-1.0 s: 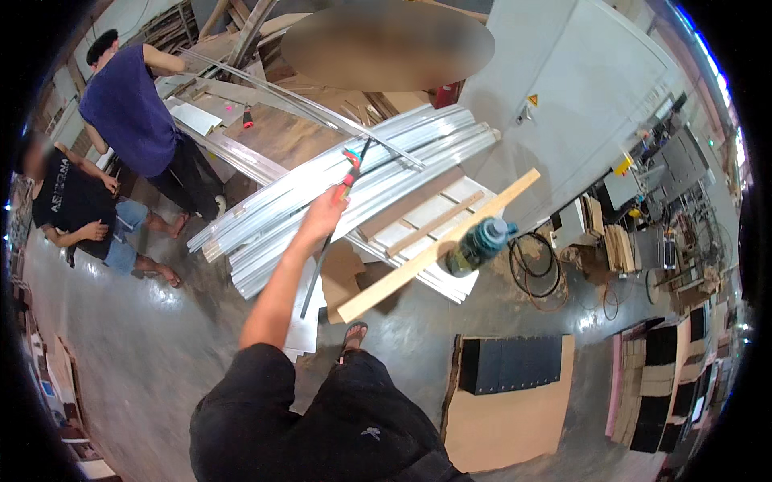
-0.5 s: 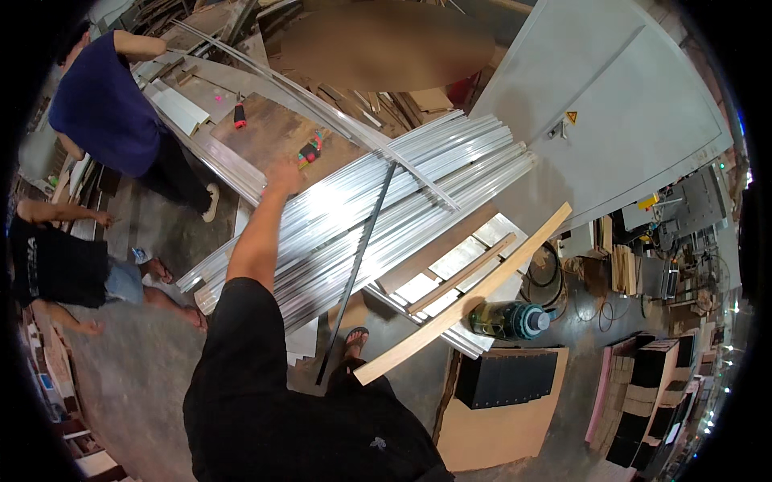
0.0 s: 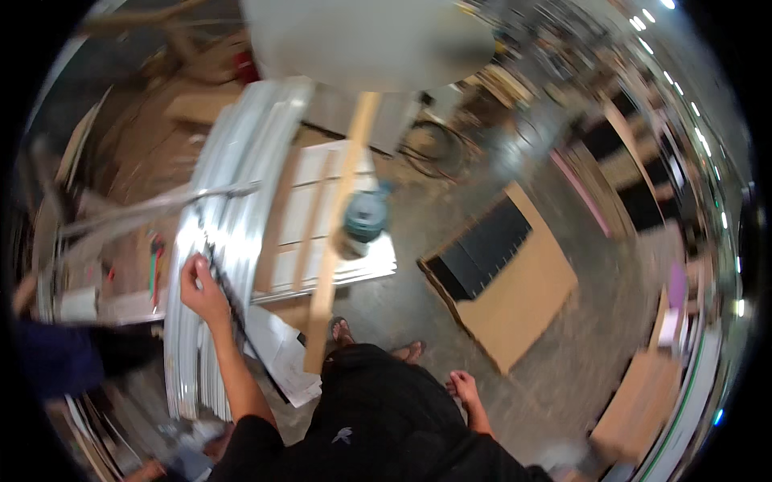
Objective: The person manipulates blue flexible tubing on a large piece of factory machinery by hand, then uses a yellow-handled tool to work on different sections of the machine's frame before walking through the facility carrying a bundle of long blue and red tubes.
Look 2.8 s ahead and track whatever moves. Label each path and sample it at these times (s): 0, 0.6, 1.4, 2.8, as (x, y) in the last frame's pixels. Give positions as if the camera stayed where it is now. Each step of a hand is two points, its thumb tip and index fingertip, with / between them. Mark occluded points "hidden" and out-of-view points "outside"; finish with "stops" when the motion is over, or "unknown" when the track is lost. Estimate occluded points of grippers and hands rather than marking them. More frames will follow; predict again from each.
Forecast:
left hand: (201, 261)/(199, 253) (425, 315)/(418, 321) (585, 255)/(575, 258) (587, 151)/(585, 156)
right hand: (452, 373)/(450, 374) (482, 401)/(476, 402) (591, 342)/(586, 347) (609, 220)/(607, 225)

